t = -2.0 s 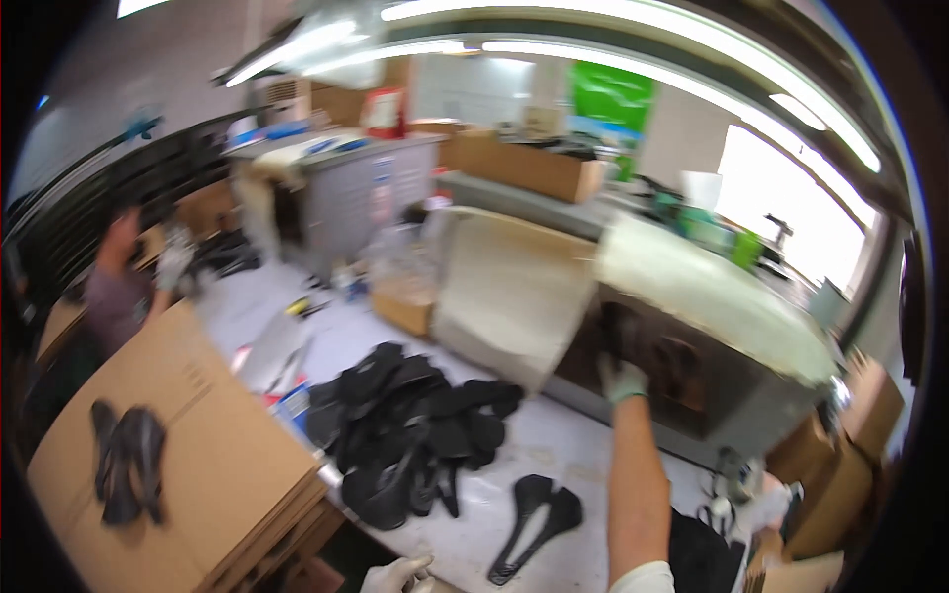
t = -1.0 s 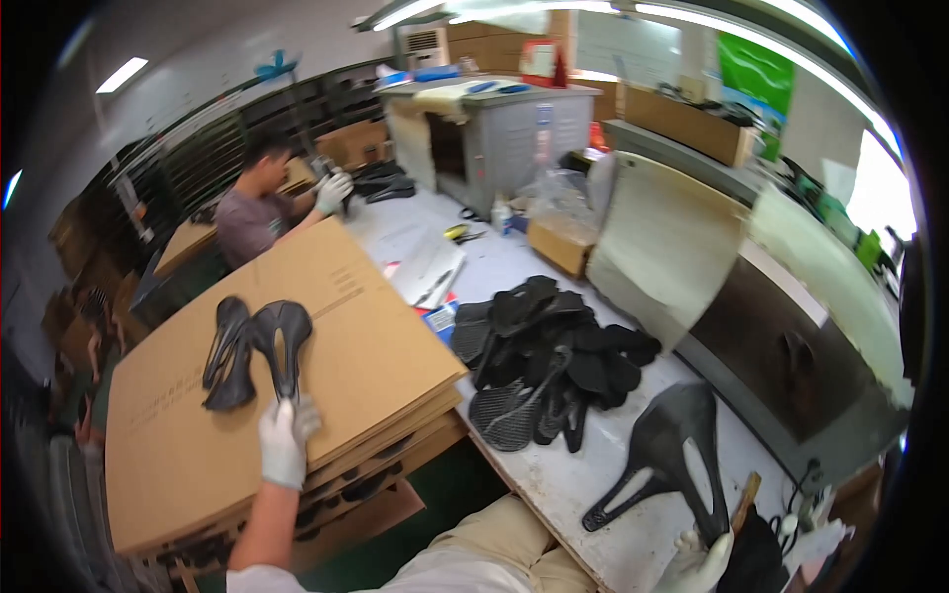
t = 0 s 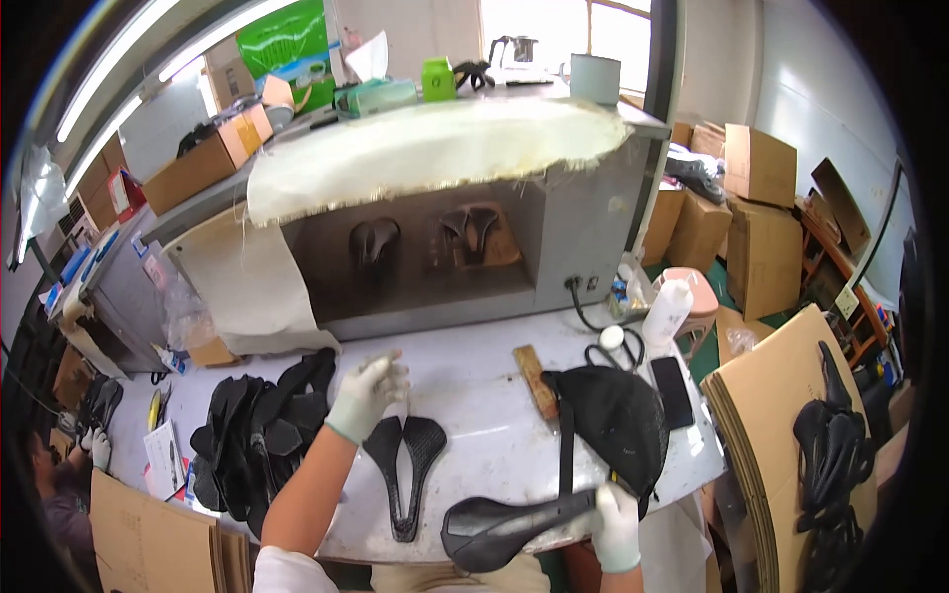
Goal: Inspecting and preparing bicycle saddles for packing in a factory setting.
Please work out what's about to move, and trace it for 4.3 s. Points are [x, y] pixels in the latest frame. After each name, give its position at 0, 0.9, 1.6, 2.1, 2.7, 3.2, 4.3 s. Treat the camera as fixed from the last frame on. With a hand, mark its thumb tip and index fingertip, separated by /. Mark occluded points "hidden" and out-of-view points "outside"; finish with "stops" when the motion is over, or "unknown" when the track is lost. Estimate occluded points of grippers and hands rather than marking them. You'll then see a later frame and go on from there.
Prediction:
black saddle shell with rails: [512, 526] [437, 538] [444, 545] [446, 546] [446, 552] stops
black honeycomb saddle pad: [403, 467] [407, 519] [435, 514] [439, 509] [438, 515] [437, 515] [443, 545]
left hand: [384, 363]/[397, 356] [389, 555]/[394, 538] [428, 532]/[418, 490] [433, 535]/[424, 493] [428, 542]/[424, 501] [436, 539]/[425, 500] [435, 510]/[439, 476]
right hand: [601, 489]/[584, 500] [437, 547]/[462, 494] [465, 524]/[457, 486] [469, 539]/[465, 500] [467, 544]/[463, 504] [457, 545]/[456, 502] outside/[469, 574]

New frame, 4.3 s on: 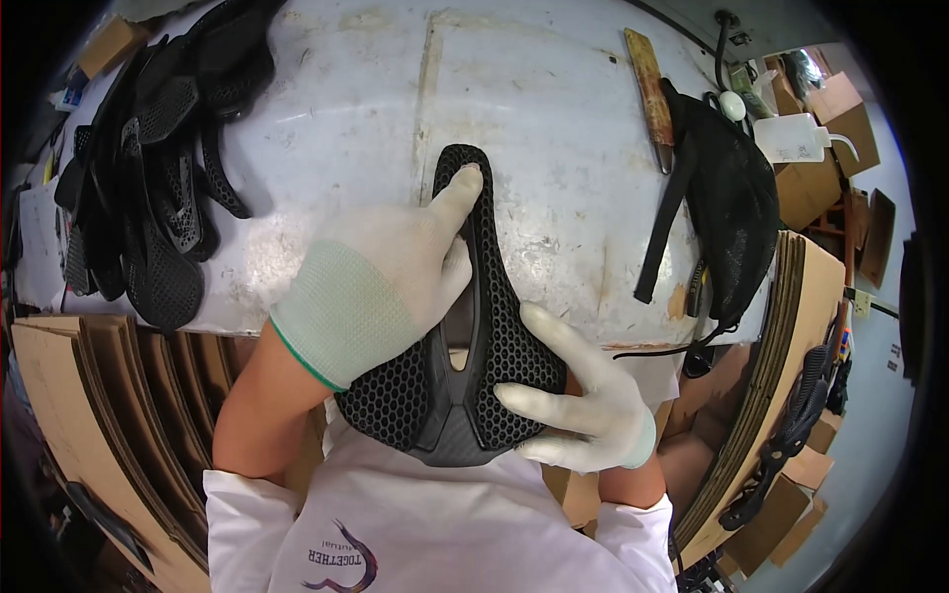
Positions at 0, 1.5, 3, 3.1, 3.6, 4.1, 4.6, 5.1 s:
black honeycomb saddle pad: [463, 326] [463, 322] [452, 321] [457, 318] [453, 321] [454, 316] [454, 317] [441, 315]
left hand: [450, 244]/[467, 176] [451, 239]/[467, 175] [388, 461]/[404, 364] [375, 456]/[398, 349] [403, 452]/[410, 364] [398, 457]/[414, 373] [393, 419]/[423, 389] [373, 331]/[370, 252]
right hand: [519, 454]/[501, 393] [523, 465]/[507, 387] [514, 402]/[493, 376] [517, 401]/[495, 373] [509, 402]/[488, 377] [489, 427]/[486, 378] [501, 404]/[483, 383] [483, 416]/[476, 378]

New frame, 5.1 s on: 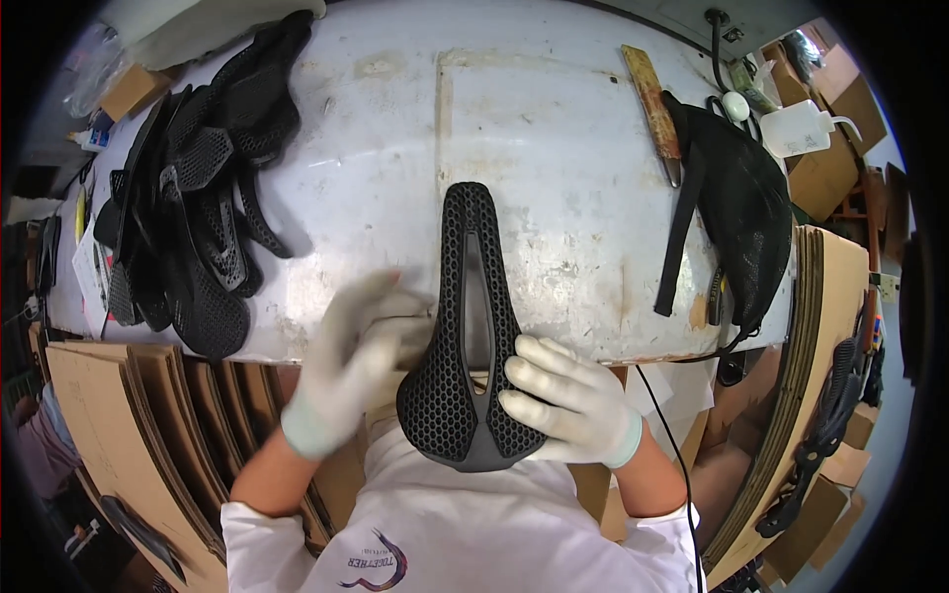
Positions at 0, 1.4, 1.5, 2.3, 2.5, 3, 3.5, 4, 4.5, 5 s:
black saddle shell with rails: [476, 356] [472, 464] [472, 464] [471, 461] [470, 463] [439, 446] [424, 441] [433, 446] [455, 464] [436, 454]
black honeycomb saddle pad: [473, 341] [472, 454] [472, 453] [482, 502] [481, 503] [454, 488] [404, 453] [421, 458] [440, 477] [432, 474]
left hand: [410, 358]/[405, 286] [465, 484]/[466, 396] [464, 483]/[465, 397] [463, 506]/[482, 470] [467, 509]/[479, 471] [464, 501]/[465, 457] [468, 487]/[470, 459] [297, 497]/[346, 418] [332, 477]/[367, 426] [349, 507]/[388, 447]
right hand: [515, 433]/[506, 398] [478, 492]/[465, 407] [478, 491]/[466, 407] [471, 531]/[526, 487] [468, 527]/[519, 488] [459, 522]/[506, 480] [472, 500]/[512, 474] [578, 474]/[574, 449] [592, 518]/[591, 466] [546, 501]/[565, 453]

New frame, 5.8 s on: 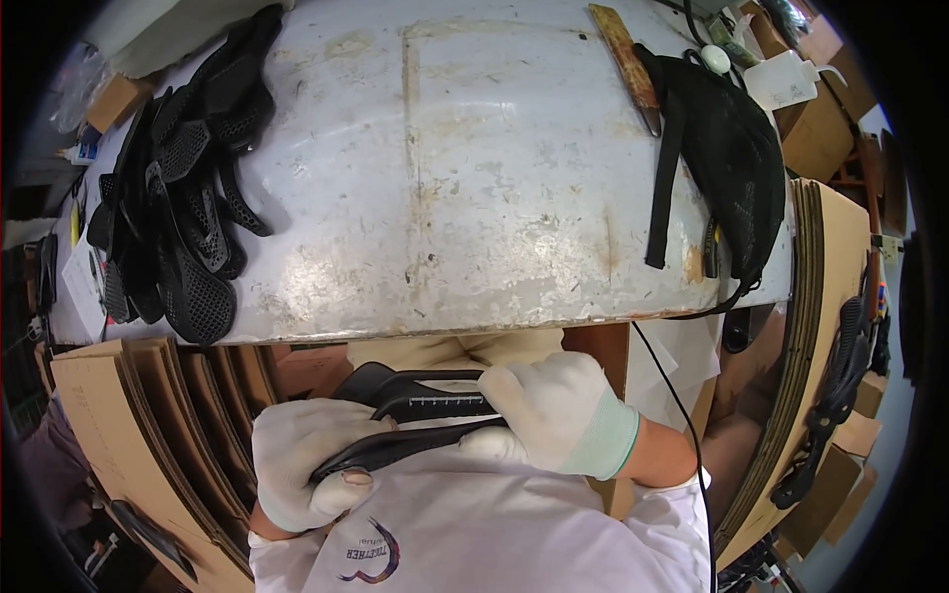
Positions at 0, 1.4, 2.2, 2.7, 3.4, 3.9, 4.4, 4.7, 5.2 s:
black saddle shell with rails: [423, 411] [427, 343] [424, 339] [427, 326] [419, 331] [439, 331] [447, 323] [437, 318] [449, 397]
black honeycomb saddle pad: [415, 442] [422, 393] [420, 389] [421, 371] [413, 380] [435, 368] [446, 297] [435, 295] [449, 388]
left hand: [391, 486]/[377, 428] [379, 430]/[376, 388] [427, 428]/[370, 380] [424, 397]/[355, 353] [420, 394]/[366, 354] [432, 409]/[400, 313] [461, 441]/[433, 290] [460, 446]/[446, 289] [416, 442]/[436, 426]
right hand: [466, 449]/[505, 394] [457, 411]/[549, 377] [452, 400]/[530, 364] [447, 371]/[526, 353] [468, 367]/[531, 353] [454, 383]/[540, 336] [485, 341]/[463, 336] [513, 334]/[457, 304] [503, 424]/[505, 331]

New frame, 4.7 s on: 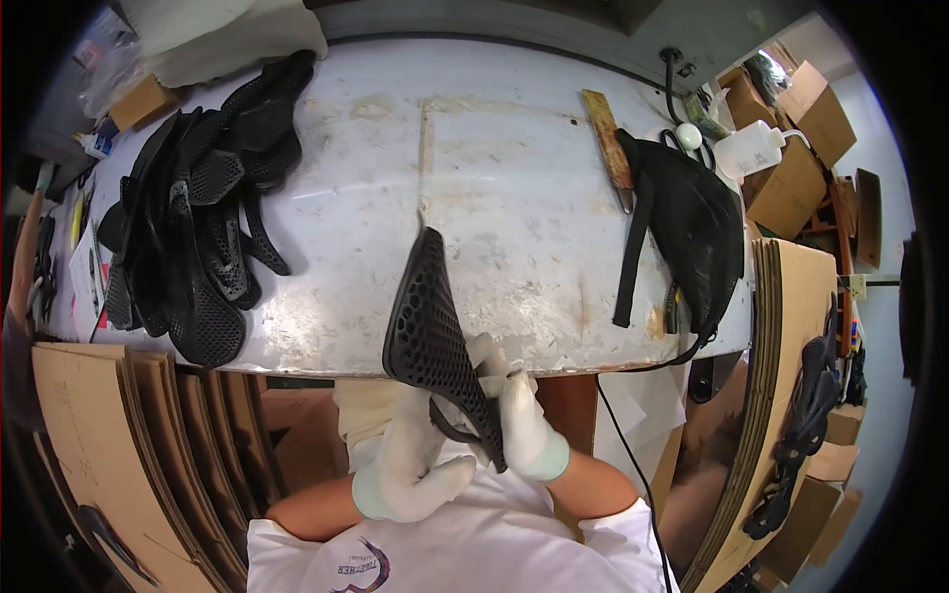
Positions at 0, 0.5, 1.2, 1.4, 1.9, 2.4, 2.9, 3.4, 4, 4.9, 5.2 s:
black saddle shell with rails: [439, 363] [449, 428] [449, 456] [452, 445] [448, 431] [451, 389] [459, 382] [454, 383] [447, 383] [459, 385] [464, 388]
black honeycomb saddle pad: [439, 344] [449, 421] [440, 485] [443, 484] [446, 464] [485, 423] [493, 421] [486, 421] [471, 420] [490, 421] [495, 421]
left hand: [455, 473]/[453, 339] [418, 466]/[433, 456] [419, 514]/[426, 474] [430, 498]/[424, 460] [423, 485]/[424, 445] [469, 457]/[468, 404] [467, 456]/[471, 405] [474, 460]/[467, 409] [458, 461]/[455, 408] [450, 445]/[453, 409] [455, 446]/[443, 408]
right hand: [504, 378]/[449, 354] [497, 449]/[499, 375] [476, 519]/[489, 469] [463, 507]/[487, 458] [470, 487]/[458, 444] [473, 439]/[493, 396] [499, 428]/[504, 398] [461, 445]/[492, 409] [481, 432]/[478, 401] [467, 442]/[484, 390] [471, 445]/[483, 392]

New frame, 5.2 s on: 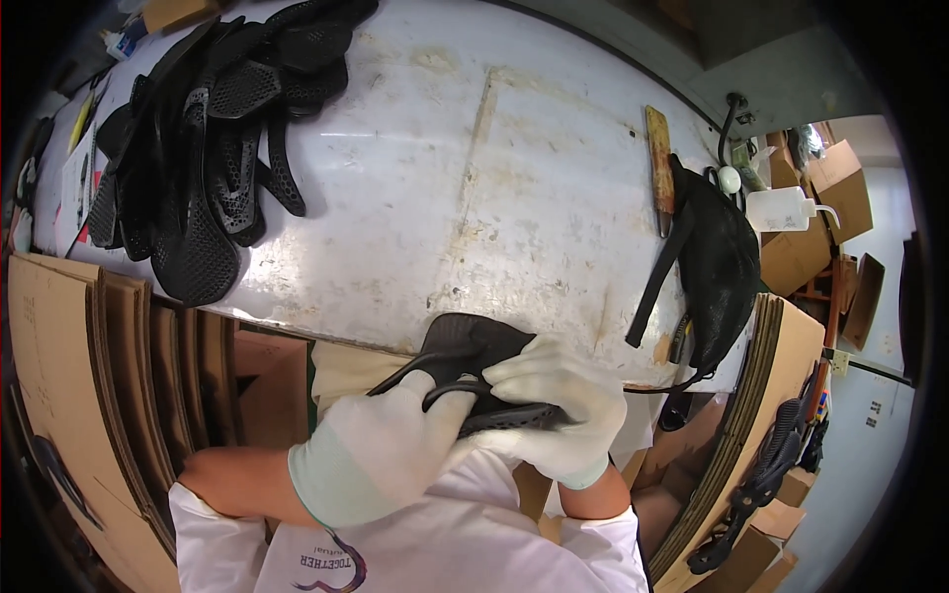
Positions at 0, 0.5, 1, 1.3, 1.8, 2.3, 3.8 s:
black saddle shell with rails: [474, 378] [447, 441] [451, 457] [459, 441] [464, 444] [448, 432] [470, 441]
black honeycomb saddle pad: [501, 418] [443, 447] [449, 469] [456, 448] [460, 450] [447, 444] [467, 453]
left hand: [450, 436]/[444, 394] [401, 453]/[424, 385] [452, 451]/[440, 429] [425, 472]/[450, 423] [406, 436]/[433, 407] [429, 423]/[431, 353] [475, 405]/[454, 396]
right hand: [475, 441]/[501, 387] [500, 445]/[488, 417] [467, 464]/[473, 438] [475, 463]/[488, 438] [472, 464]/[488, 436] [472, 384]/[469, 366] [499, 404]/[503, 401]

